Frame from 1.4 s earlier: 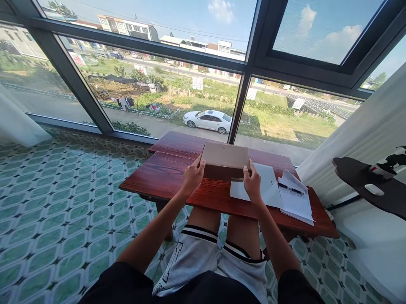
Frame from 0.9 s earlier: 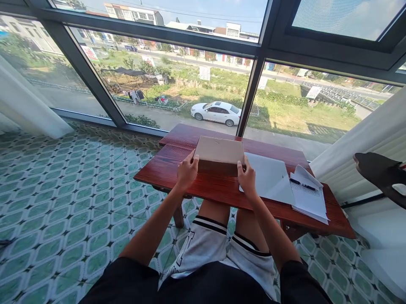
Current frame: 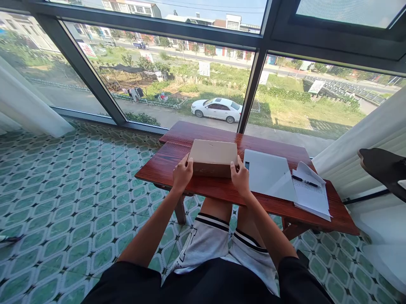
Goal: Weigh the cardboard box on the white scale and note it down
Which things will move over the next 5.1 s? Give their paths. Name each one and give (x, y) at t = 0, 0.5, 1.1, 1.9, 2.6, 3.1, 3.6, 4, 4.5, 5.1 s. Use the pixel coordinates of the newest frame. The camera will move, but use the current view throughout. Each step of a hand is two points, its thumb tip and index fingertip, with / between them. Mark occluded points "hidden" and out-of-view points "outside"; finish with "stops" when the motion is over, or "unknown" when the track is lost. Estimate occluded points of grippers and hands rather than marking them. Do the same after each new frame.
black pen: (306, 182) (306, 182) (306, 182) (306, 182) (321, 177) (327, 185) (324, 186) stops
left hand: (190, 159)/(191, 154) (190, 159)/(190, 154) (209, 155)/(212, 141) (301, 202)/(317, 199) (304, 225)/(319, 222) stops
right hand: (232, 163)/(237, 156) (232, 163)/(236, 156) (265, 159)/(261, 155) (312, 183)/(309, 176) (313, 179)/(314, 179) (313, 178)/(315, 187) (306, 180)/(309, 188) stops

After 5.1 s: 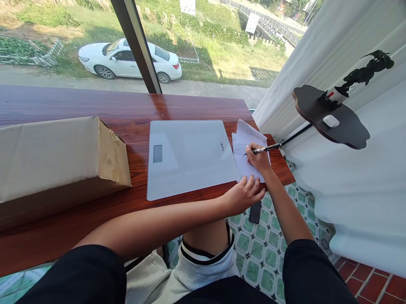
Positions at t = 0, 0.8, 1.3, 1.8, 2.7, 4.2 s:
black pen: (265, 149) (264, 150) (264, 149) (272, 150) (249, 140) (248, 142)
left hand: (252, 199)/(264, 189) (252, 199)/(264, 189) (252, 199)/(263, 189) (252, 199)/(264, 190) (253, 199)/(263, 190) (67, 223)/(79, 216)
right hand: (246, 147)/(250, 155) (246, 146)/(250, 155) (246, 147)/(250, 155) (256, 141)/(256, 150) (259, 144)/(259, 139) (257, 144)/(259, 147)

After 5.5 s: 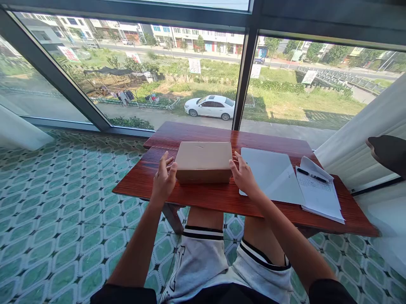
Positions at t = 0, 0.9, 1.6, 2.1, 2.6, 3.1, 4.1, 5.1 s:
brown cardboard box: (204, 161) (203, 161) (202, 159) (221, 153) (251, 152) (273, 154) (277, 160) (274, 161)
left hand: (175, 163)/(167, 153) (176, 164)/(176, 157) (174, 162)/(174, 154) (195, 158)/(193, 148) (229, 157)/(223, 147) (253, 157)/(244, 147) (257, 159)/(252, 153) unknown
right hand: (231, 161)/(234, 152) (226, 163)/(224, 156) (227, 162)/(228, 151) (251, 159)/(248, 148) (285, 159)/(277, 150) (311, 161)/(297, 157) (313, 164)/(300, 162) (312, 164)/(299, 164)

